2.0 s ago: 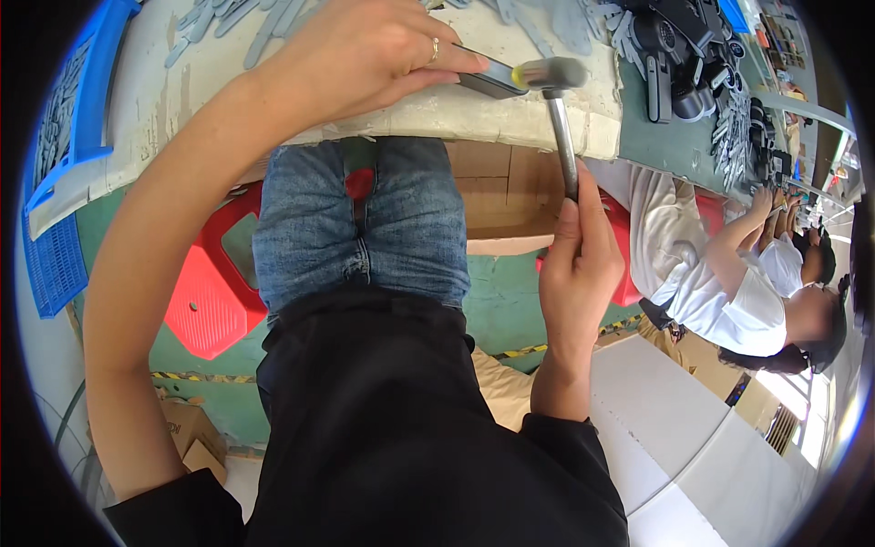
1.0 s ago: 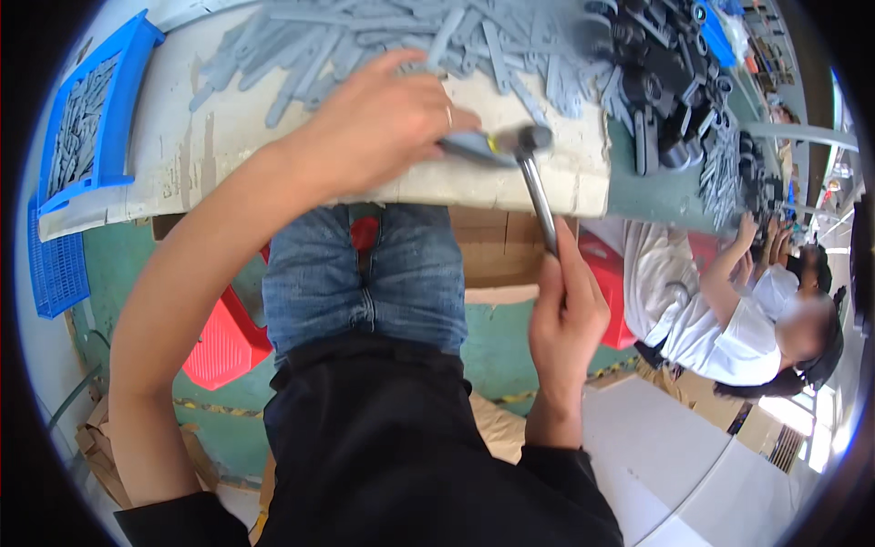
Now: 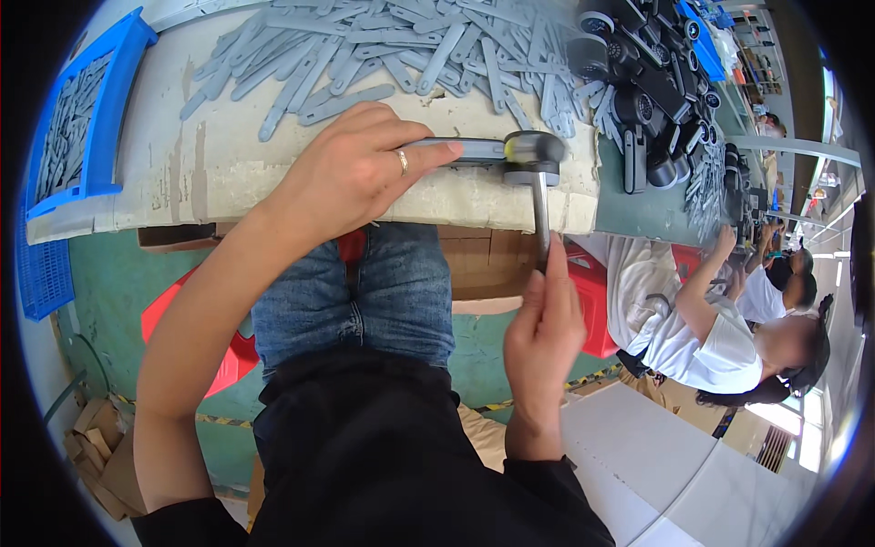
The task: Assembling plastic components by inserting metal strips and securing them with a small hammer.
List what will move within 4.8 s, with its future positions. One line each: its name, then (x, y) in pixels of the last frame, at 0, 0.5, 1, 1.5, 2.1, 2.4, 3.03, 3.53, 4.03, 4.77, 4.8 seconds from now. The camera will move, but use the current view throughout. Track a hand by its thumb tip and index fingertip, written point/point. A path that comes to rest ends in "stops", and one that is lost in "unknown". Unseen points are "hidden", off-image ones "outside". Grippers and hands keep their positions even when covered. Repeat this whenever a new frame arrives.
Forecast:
small hammer with yellow tip: (539, 196) (541, 192) (624, 218) (538, 196) (567, 196) (569, 191) (509, 190) (459, 197) (538, 199) (589, 197) (616, 212)
left hand: (420, 169)/(451, 151) (420, 173)/(454, 154) (419, 171)/(453, 152) (418, 173)/(451, 152) (416, 174)/(449, 158) (418, 177)/(452, 156) (424, 180)/(432, 107) (422, 184)/(423, 97) (420, 181)/(455, 156) stops
right hand: (547, 290)/(568, 246) (553, 288)/(570, 240) (584, 308)/(613, 263) (555, 292)/(573, 246) (556, 283)/(573, 233) (562, 281)/(583, 235) (519, 280)/(536, 228) (496, 294)/(501, 239) (526, 291)/(548, 238) (567, 296)/(595, 238) (580, 302)/(618, 248)

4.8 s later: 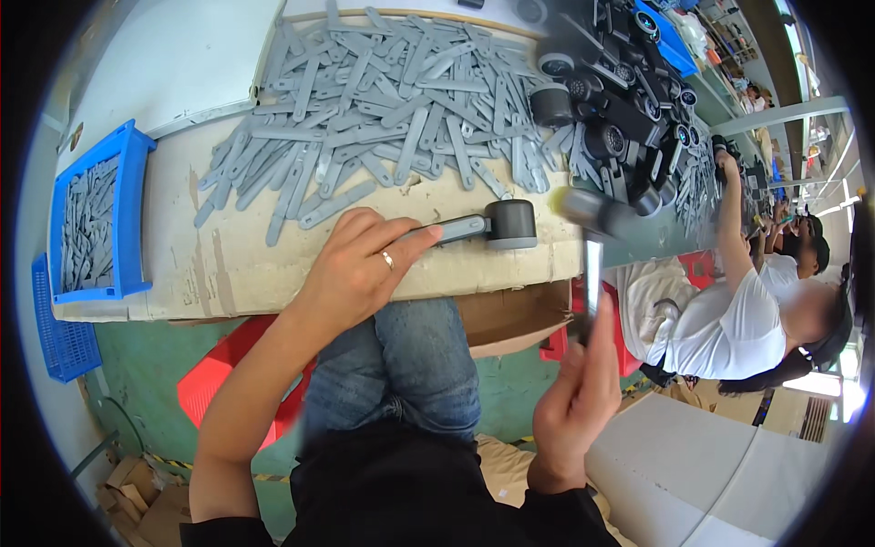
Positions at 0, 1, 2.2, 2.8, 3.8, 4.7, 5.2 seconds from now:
small hammer with yellow tip: (592, 257) (518, 254) (553, 283) (544, 282) (578, 214) (534, 169) (552, 164)
black handheld fan: (472, 227) (472, 229) (474, 252) (471, 259) (455, 229) (435, 254) (463, 219)
left hand: (411, 254)/(438, 231) (411, 261)/(439, 233) (412, 278)/(440, 273) (420, 309)/(451, 309) (389, 257)/(415, 241) (373, 262)/(399, 259) (399, 268)/(434, 248)
right hand: (571, 343)/(595, 293) (552, 336)/(560, 279) (547, 341)/(565, 301) (537, 340)/(555, 301) (541, 277)/(547, 260) (524, 221)/(527, 226) (530, 206)/(529, 218)

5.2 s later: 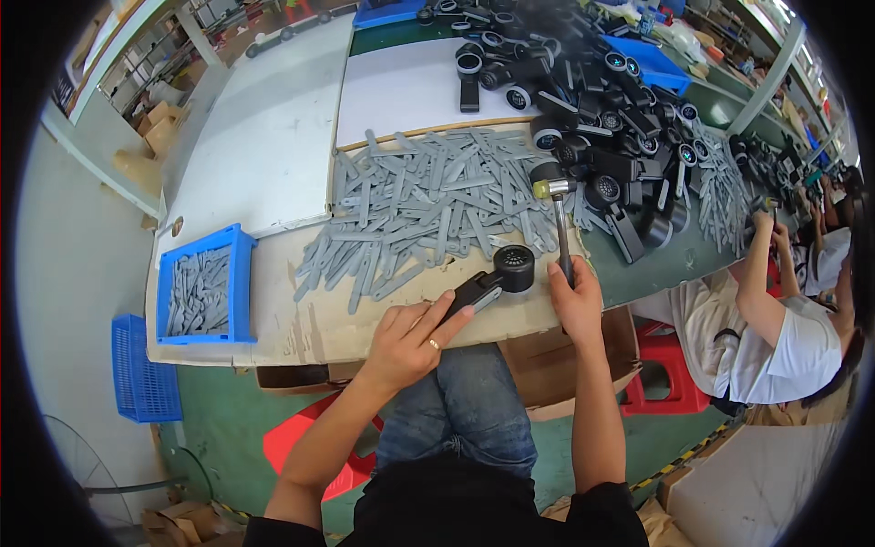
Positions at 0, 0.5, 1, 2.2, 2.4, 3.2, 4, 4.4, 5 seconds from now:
small hammer with yellow tip: (561, 227) (507, 281) (460, 314) (457, 313) (460, 314) (568, 293) (538, 315) (570, 302) (539, 302)
black handheld fan: (485, 284) (439, 302) (417, 322) (416, 330) (414, 331) (479, 306) (484, 292) (496, 292) (498, 292)
left hand: (444, 326)/(465, 307) (429, 383)/(448, 374) (427, 366)/(403, 323) (424, 353)/(417, 317) (420, 355)/(415, 318) (468, 349)/(481, 290) (455, 315)/(462, 295) (464, 314)/(472, 296) (461, 313)/(472, 295)
right hand: (549, 266)/(552, 276) (443, 332)/(446, 315) (420, 361)/(431, 332) (430, 366)/(434, 348) (431, 360)/(432, 346) (536, 351)/(534, 325) (553, 371)/(560, 327) (566, 357)/(566, 317) (570, 350)/(568, 313)

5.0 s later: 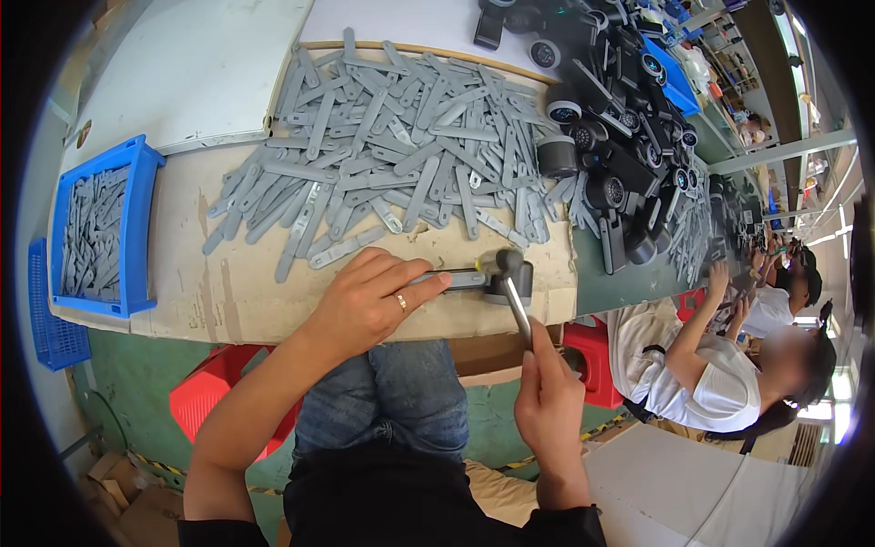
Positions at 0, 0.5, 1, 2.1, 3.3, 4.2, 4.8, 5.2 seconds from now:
small hammer with yellow tip: (517, 301) (522, 300) (614, 286) (552, 222) (551, 255) (488, 259) (535, 273) (533, 331)
black handheld fan: (472, 280) (471, 282) (471, 295) (236, 76) hidden hidden hidden hidden
black handheld fan: (491, 21) (491, 21) (491, 21) (491, 21) (420, 178) (415, 290) (405, 286) (405, 286)
flat grey strip: hidden hidden hidden hidden hidden hidden (292, 145) (438, 375)
left hand: (418, 296)/(439, 279) (419, 296)/(440, 279) (420, 313)/(443, 309) (227, 125)/(221, 89) (447, 234)/(454, 170) (393, 316)/(400, 248) (290, 159)/(294, 146) (446, 392)/(453, 382)
right hand: (542, 362)/(549, 323) (553, 361)/(555, 322) (592, 336)/(599, 298) (550, 264)/(544, 241) (510, 289)/(505, 264) (460, 309)/(471, 283) (493, 295)/(493, 268) (473, 381)/(456, 367)

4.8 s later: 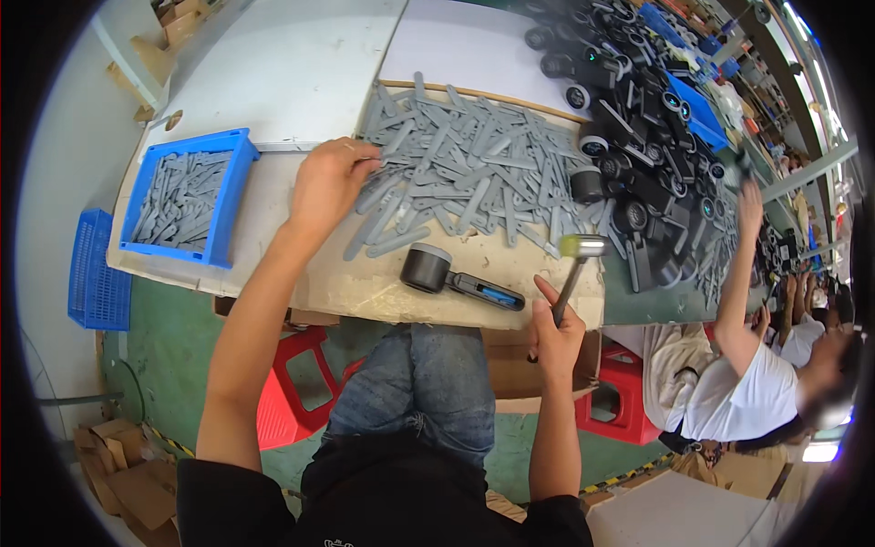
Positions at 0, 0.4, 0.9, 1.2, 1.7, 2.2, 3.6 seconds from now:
small hammer with yellow tip: (569, 284) (560, 322) (638, 357) (625, 300) (551, 280) (545, 245) (572, 324)
black handheld fan: (458, 279) (458, 279) (442, 271) (488, 288) (471, 284) (482, 286) (485, 282)
flat grey strip: (376, 159) (476, 350) (575, 336) (545, 299) (489, 287) (491, 285) (497, 284)
left hand: (373, 169)/(378, 160) (480, 361)/(487, 350) (513, 309)/(538, 269) (482, 306)/(513, 240) (464, 296)/(475, 256) (463, 289)/(470, 271) (472, 288)/(509, 259)
right hand: (531, 300)/(534, 280) (505, 362)/(492, 350) (592, 357)/(584, 351) (568, 318)/(567, 313) (516, 301)/(516, 289) (517, 293)/(515, 286) (556, 379)/(571, 345)

